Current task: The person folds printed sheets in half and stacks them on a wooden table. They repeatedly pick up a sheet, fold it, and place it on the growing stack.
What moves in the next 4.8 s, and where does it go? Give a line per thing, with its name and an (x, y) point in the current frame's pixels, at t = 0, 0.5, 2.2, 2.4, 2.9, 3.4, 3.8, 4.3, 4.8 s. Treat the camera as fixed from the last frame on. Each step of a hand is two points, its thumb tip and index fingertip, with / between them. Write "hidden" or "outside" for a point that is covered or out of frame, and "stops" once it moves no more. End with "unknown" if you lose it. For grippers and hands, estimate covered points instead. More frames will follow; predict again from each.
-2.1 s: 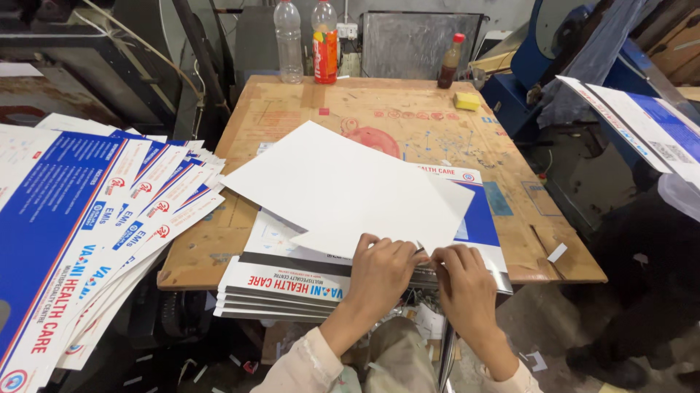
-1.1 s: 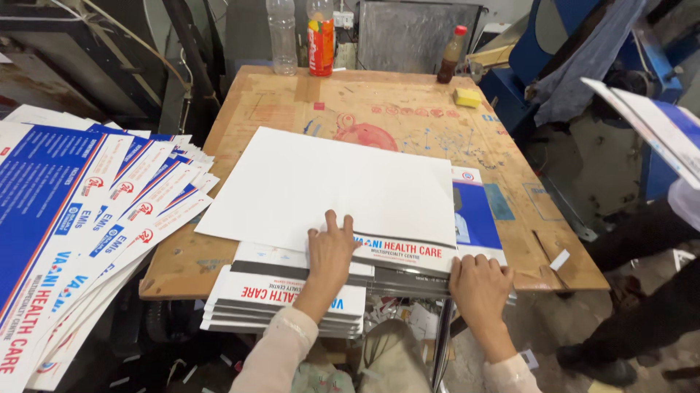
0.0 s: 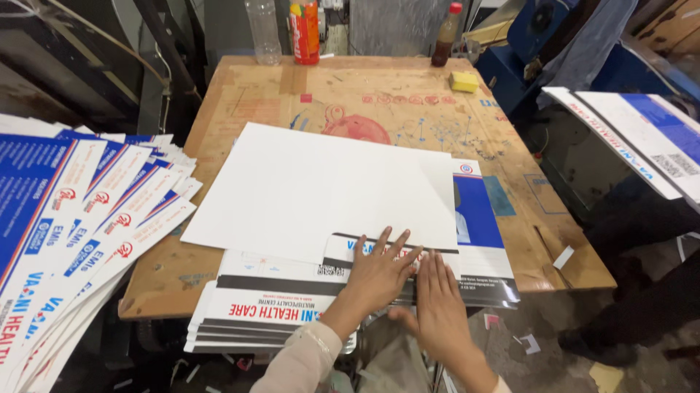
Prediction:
printed health care folder sheet: (334, 196) (338, 206) (383, 247) (167, 220) outside outside stops
printed health care folder sheet: (645, 136) (645, 136) (645, 136) (457, 198) (364, 231) (382, 244) (351, 264) (352, 262) (341, 206)
left hand: (415, 271)/(423, 248) (414, 273)/(423, 250) (184, 307)/(178, 284) outside outside (236, 337)/(221, 290) outside/(343, 331) (339, 363)/(349, 331) (417, 299)/(409, 273)
right hand: (388, 317)/(426, 264) (406, 321)/(457, 268) unknown

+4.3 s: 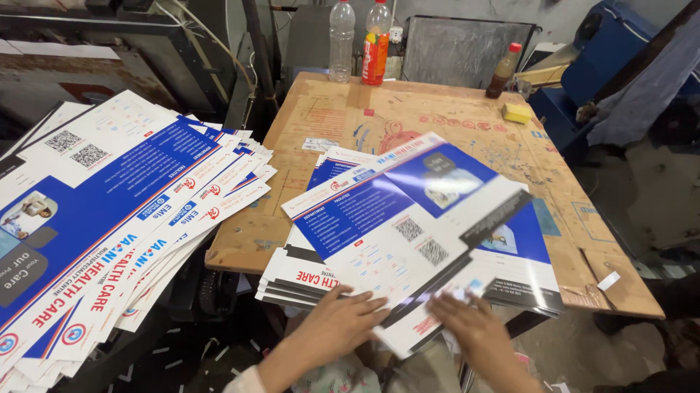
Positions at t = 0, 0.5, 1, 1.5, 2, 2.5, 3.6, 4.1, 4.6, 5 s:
printed health care folder sheet: (410, 229) (400, 187) (403, 184) (404, 184) (407, 178) (433, 136) (377, 185) (397, 187) (482, 194) (477, 193)
left hand: (375, 335)/(387, 308) (451, 294)/(445, 269) (440, 302)/(444, 265) (443, 297)/(442, 259) (437, 295)/(410, 255) (414, 232)/(431, 214) (408, 229)/(400, 205) (402, 242)/(403, 209) (412, 272)/(410, 265) (408, 262)/(403, 241)
right hand: (454, 320)/(430, 298) (473, 309)/(475, 286) (456, 295)/(457, 285) (460, 299)/(456, 276) (452, 271)/(455, 266) (565, 253)/(580, 242) (437, 241)/(443, 213) (503, 276)/(506, 272) (426, 266)/(420, 262) (415, 259)/(423, 248)

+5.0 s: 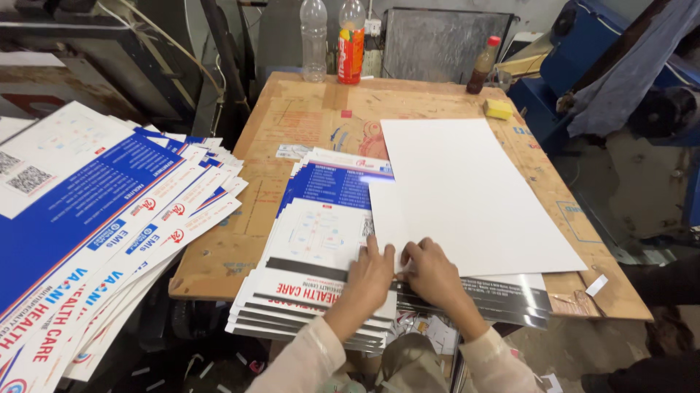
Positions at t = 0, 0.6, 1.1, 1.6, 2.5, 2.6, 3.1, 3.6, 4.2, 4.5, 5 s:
printed health care folder sheet: (459, 199) (451, 201) (451, 200) (448, 200) (373, 205) (366, 211) (363, 199) (334, 204) (334, 205) (336, 201) (345, 205)
left hand: (392, 274)/(386, 252) (390, 279)/(389, 271) (389, 277)/(391, 271) (385, 275)/(390, 267) (404, 302)/(394, 301) (412, 306)/(404, 304) (366, 284)/(362, 246) (353, 247)/(336, 235) (354, 252)/(349, 225) (346, 251)/(345, 228) (409, 272)/(419, 253)
right hand: (399, 271)/(407, 259) (403, 272)/(407, 269) (395, 270)/(395, 269) (395, 271)/(393, 269) (561, 382)/(562, 356) (497, 355)/(499, 333) (439, 295)/(441, 289) (463, 266)/(471, 273) (406, 273)/(408, 237) (349, 300)/(383, 249) (390, 301)/(433, 252)

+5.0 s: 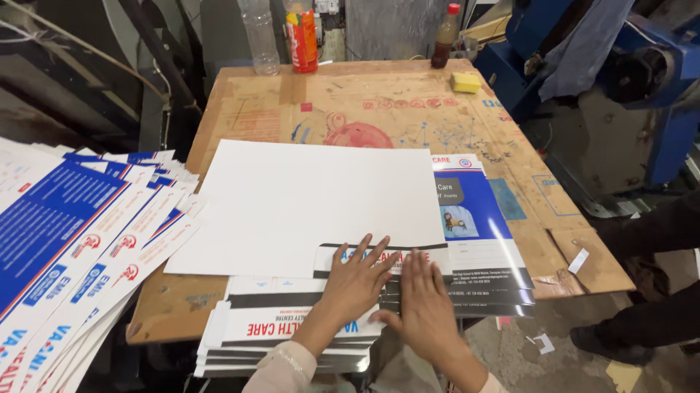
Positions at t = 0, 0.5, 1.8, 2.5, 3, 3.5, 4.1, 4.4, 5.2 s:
printed health care folder sheet: (315, 210) (311, 210) (309, 212) (358, 228) (213, 246) (65, 264) outside outside outside
printed health care folder sheet: (470, 224) (470, 224) (470, 224) (470, 224) (470, 224) (470, 224) (372, 240) (368, 93) (301, 219)
left hand: (391, 273)/(399, 250) (388, 276)/(397, 252) (391, 273)/(399, 252) (430, 327)/(425, 291) (199, 349)/(217, 332) outside outside (361, 287)/(353, 225) (353, 253)/(333, 233)
right hand: (373, 307)/(413, 249) (453, 256)/(465, 246) (397, 299)/(432, 253) (450, 315)/(445, 310) unknown

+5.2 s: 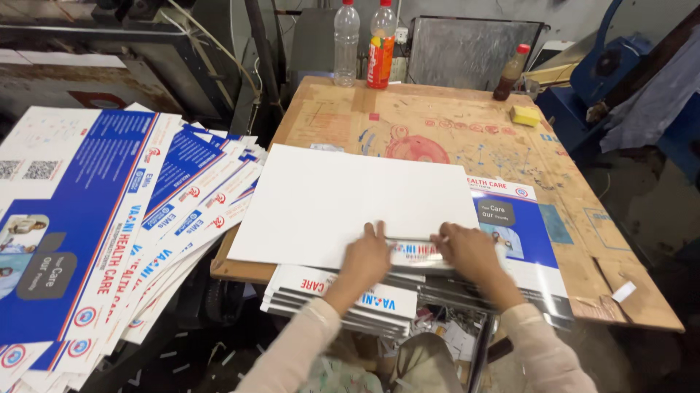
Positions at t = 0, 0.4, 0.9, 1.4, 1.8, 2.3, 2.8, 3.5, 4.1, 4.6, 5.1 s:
printed health care folder sheet: (355, 210) (365, 202) (367, 208) (475, 196) (466, 198) (461, 195) (425, 186) (411, 182) (411, 181) (411, 183) (395, 199)
left hand: (398, 246)/(382, 226) (404, 249)/(395, 224) (388, 267)/(369, 219) (403, 268)/(404, 261) (397, 273)/(385, 241) (394, 284)/(402, 255) (395, 268)/(393, 265) (389, 270)/(391, 268) (390, 271)/(392, 270) (392, 269)/(391, 266) (419, 292)/(423, 292)
right hand: (437, 242)/(444, 238) (432, 250)/(432, 216) (497, 283)/(502, 281) (420, 268)/(410, 261) (405, 271)/(415, 255) (419, 270)/(420, 268) (406, 266)/(404, 260) (404, 265)/(399, 260) (405, 265)/(400, 261) (419, 260)/(417, 258) unknown

